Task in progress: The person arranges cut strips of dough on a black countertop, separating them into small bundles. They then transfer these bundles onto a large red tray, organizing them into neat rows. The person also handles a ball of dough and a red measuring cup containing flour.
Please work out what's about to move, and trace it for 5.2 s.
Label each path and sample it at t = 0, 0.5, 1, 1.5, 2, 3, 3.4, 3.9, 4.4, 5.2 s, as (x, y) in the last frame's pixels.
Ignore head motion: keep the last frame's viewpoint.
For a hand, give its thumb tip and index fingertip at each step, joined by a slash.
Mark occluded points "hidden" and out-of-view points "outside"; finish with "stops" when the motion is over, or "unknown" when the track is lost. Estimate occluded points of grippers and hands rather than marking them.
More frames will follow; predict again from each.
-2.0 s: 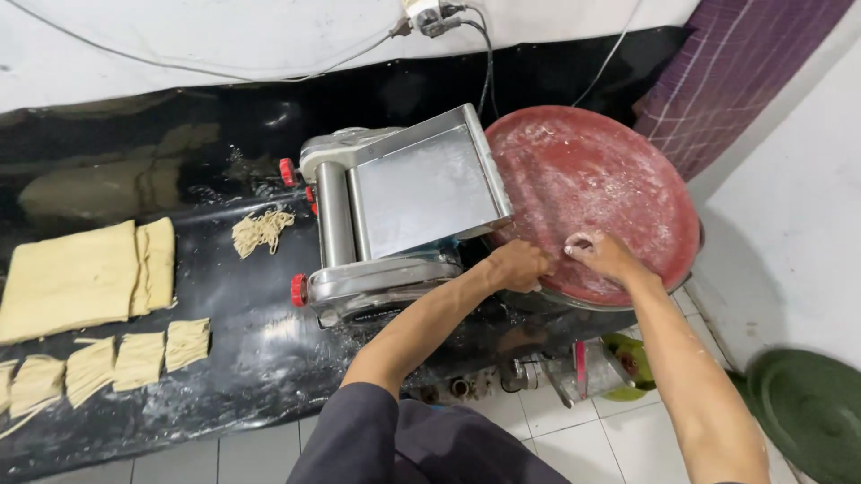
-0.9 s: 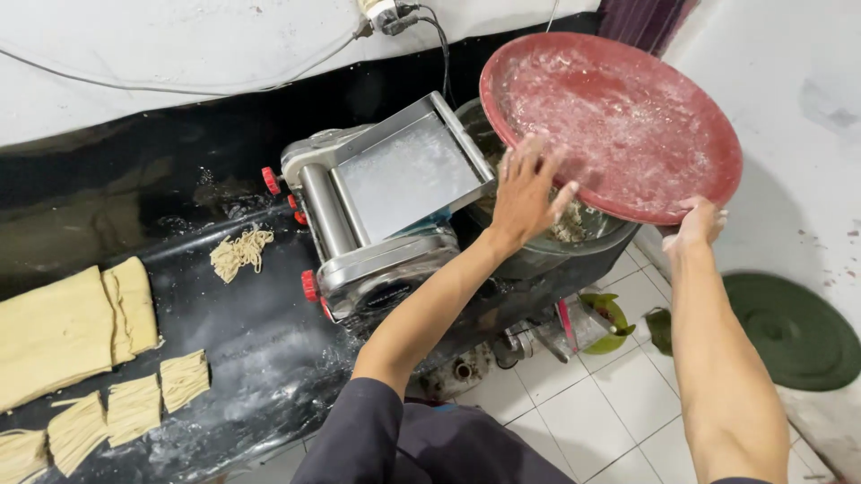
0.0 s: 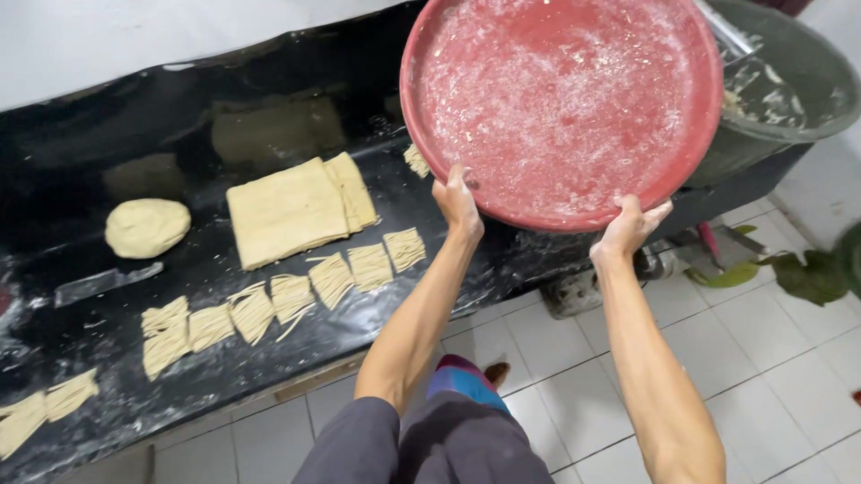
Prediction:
large round red tray: (560, 94) (331, 192) (257, 255) (265, 271) (253, 263) (281, 248) (282, 254) (281, 255) (259, 258) (231, 273)
bundle of dough strips: (404, 249) (404, 249) (404, 249) (395, 244) (396, 251) (258, 279) (277, 290) (250, 277) (218, 252) (218, 252)
left hand: (466, 167)/(461, 164) (282, 277)/(278, 277) (210, 340)/(207, 339) (225, 358)/(220, 359) (220, 347)/(215, 347) (231, 331)/(230, 330) (230, 336)/(230, 333) (227, 340)/(227, 336) (213, 348)/(212, 345) (201, 368)/(199, 368)
right hand: (615, 208)/(665, 195) (442, 241)/(435, 244) (419, 278)/(410, 244) (423, 260)/(396, 228) (416, 265)/(414, 247) (314, 290)/(296, 276) (327, 301)/(323, 287) (316, 282)/(315, 280) (315, 222)/(313, 219) (385, 287)/(379, 266)

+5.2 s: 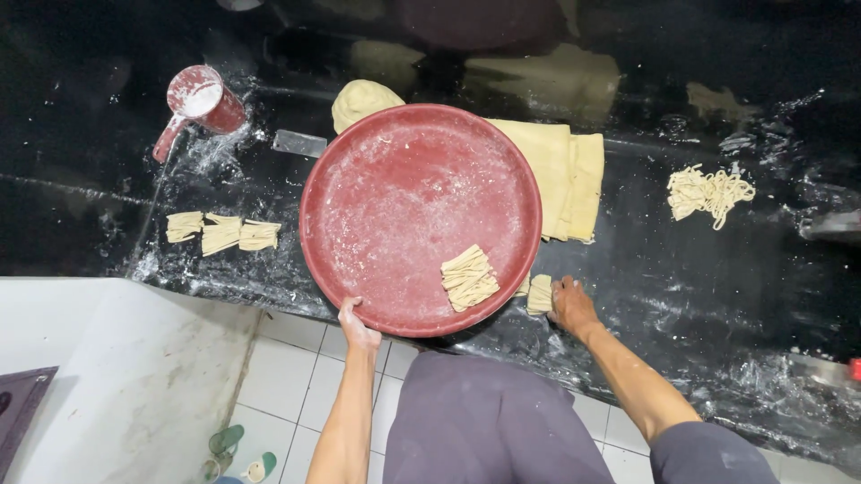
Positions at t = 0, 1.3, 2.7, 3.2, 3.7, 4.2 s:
large round red tray: (420, 219) (465, 231) (355, 214) (383, 214) (510, 257) (613, 313)
bundle of dough strips: (541, 293) (483, 268) (618, 347) stops
bundle of dough strips: (522, 285) hidden (499, 276) (506, 302) (619, 367) (703, 349)
left hand: (361, 299)/(357, 292) (389, 292)/(387, 284) (300, 293)/(297, 283) (319, 286)/(319, 276) (419, 284)/(421, 275) (523, 304)/(524, 301)
right hand: (550, 315)/(557, 289) (496, 281)/(492, 256) (518, 295)/(514, 248) (516, 318)/(524, 298) (612, 380)/(629, 372) (689, 370)/(706, 349)

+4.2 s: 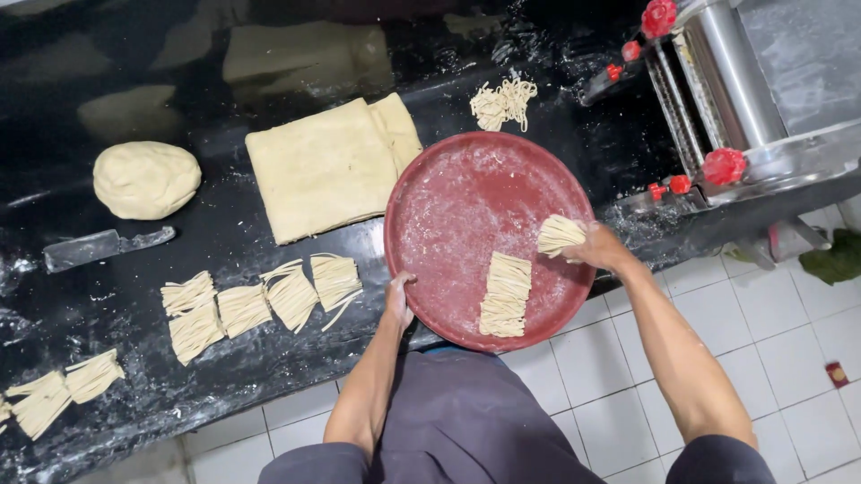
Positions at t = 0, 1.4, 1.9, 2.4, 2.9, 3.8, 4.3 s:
bundle of dough strips: (561, 235) (503, 235) stops
bundle of dough strips: (335, 281) (335, 281) (319, 282) (330, 288) (354, 311) (352, 305) (489, 228)
left hand: (415, 276)/(416, 272) (321, 328)/(319, 263) (321, 313)/(315, 255) (324, 306)/(326, 268) (348, 316)/(348, 299) (353, 321)/(353, 295) (478, 240)/(481, 227)
right hand: (561, 258)/(566, 233) (367, 294)/(344, 257) (337, 281)/(321, 253) (345, 292)/(339, 274) (363, 316)/(358, 300) (355, 324)/(353, 298) (485, 248)/(484, 224)

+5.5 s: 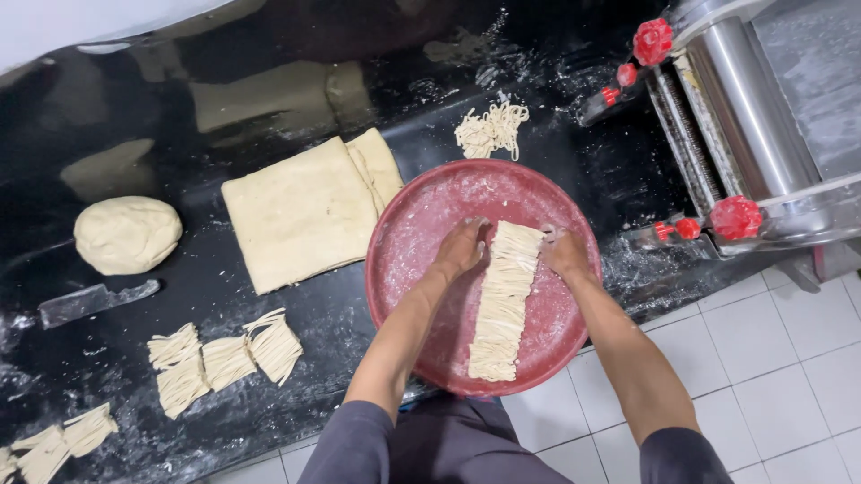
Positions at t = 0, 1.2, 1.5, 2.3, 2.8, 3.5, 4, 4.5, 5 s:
bundle of dough strips: (274, 347) (278, 350) (290, 348) (308, 372) (308, 366) (437, 287) (527, 219) (519, 209) (522, 206)
left hand: (485, 247)/(487, 222) (277, 383)/(249, 321) (287, 373)/(273, 332) (294, 385)/(300, 353) (300, 384)/(307, 354) (422, 296)/(434, 280) (518, 236)/(523, 209) (504, 209)/(507, 188) (383, 240)/(391, 218)
right hand: (539, 245)/(539, 233) (308, 358)/(268, 316) (302, 352)/(285, 326) (311, 378)/(304, 360) (307, 387)/(303, 362) (416, 313)/(435, 260) (529, 237)/(531, 211) (527, 207)/(529, 196) (431, 221)/(434, 212)

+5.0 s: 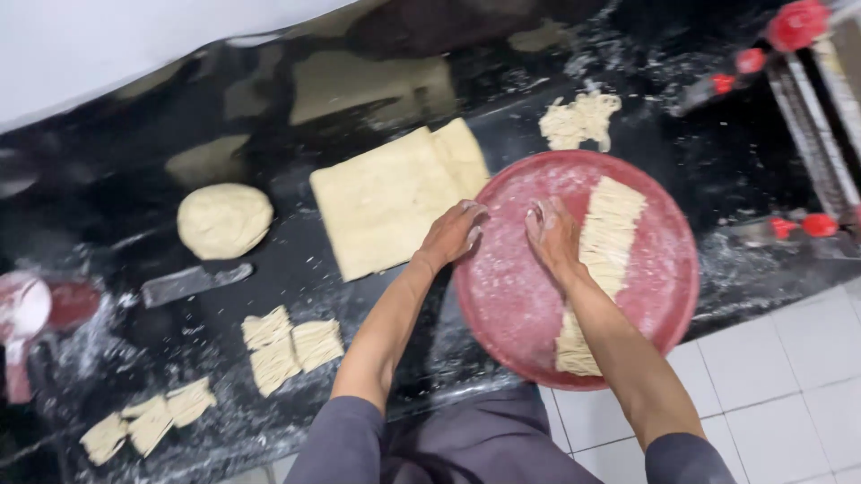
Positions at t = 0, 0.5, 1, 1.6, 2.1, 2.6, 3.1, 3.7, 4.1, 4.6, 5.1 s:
bundle of dough strips: (318, 344) (318, 344) (313, 343) (359, 363) (421, 334) (520, 339) (523, 330) stops
left hand: (478, 230)/(486, 208) (271, 361)/(258, 329) (294, 352)/(301, 328) (352, 377)/(352, 348) (407, 347)/(414, 326) (505, 344)/(513, 332) (503, 334)/(515, 313) (422, 308)/(426, 286) (270, 375)/(250, 329) (240, 382)/(233, 327) (269, 386)/(263, 344)
right hand: (532, 212)/(532, 203) (326, 364)/(307, 318) (332, 355)/(322, 324) (370, 374)/(364, 355) (424, 358)/(426, 332) (513, 366)/(516, 328) (529, 350)/(539, 326) (480, 311)/(481, 298) (309, 371)/(296, 328) (275, 372)/(239, 323) (295, 369)/(285, 340)

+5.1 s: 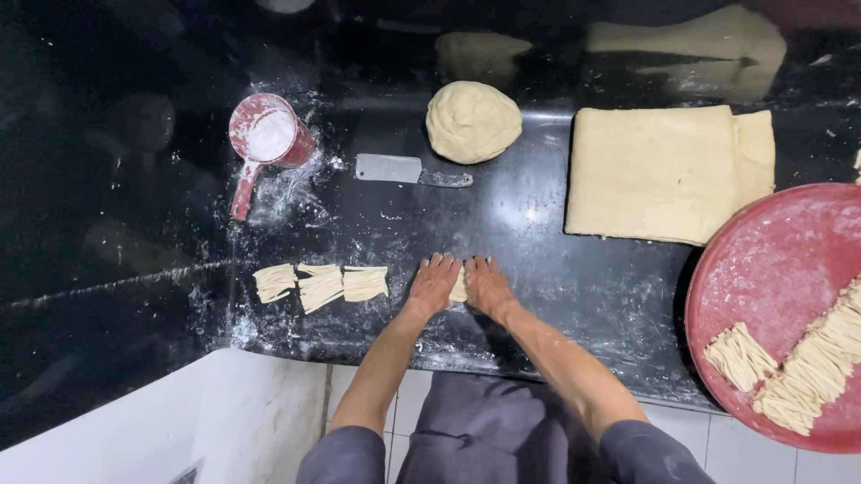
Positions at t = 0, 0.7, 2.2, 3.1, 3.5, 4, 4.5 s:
double bundle of dough strips: (459, 284) (518, 317) (766, 326) (770, 319) stops
left hand: (446, 305)/(458, 264) (504, 331)/(516, 303) (748, 335)/(755, 307) (758, 298)/(762, 286) (755, 288)/(756, 270) (606, 286)/(617, 268) (453, 298)/(456, 264)
right hand: (470, 299)/(472, 269) (528, 331)/(528, 310) (760, 357)/(761, 319) (796, 331)/(788, 328) (816, 322)/(811, 318) (650, 304)/(647, 286) (487, 304)/(482, 274)

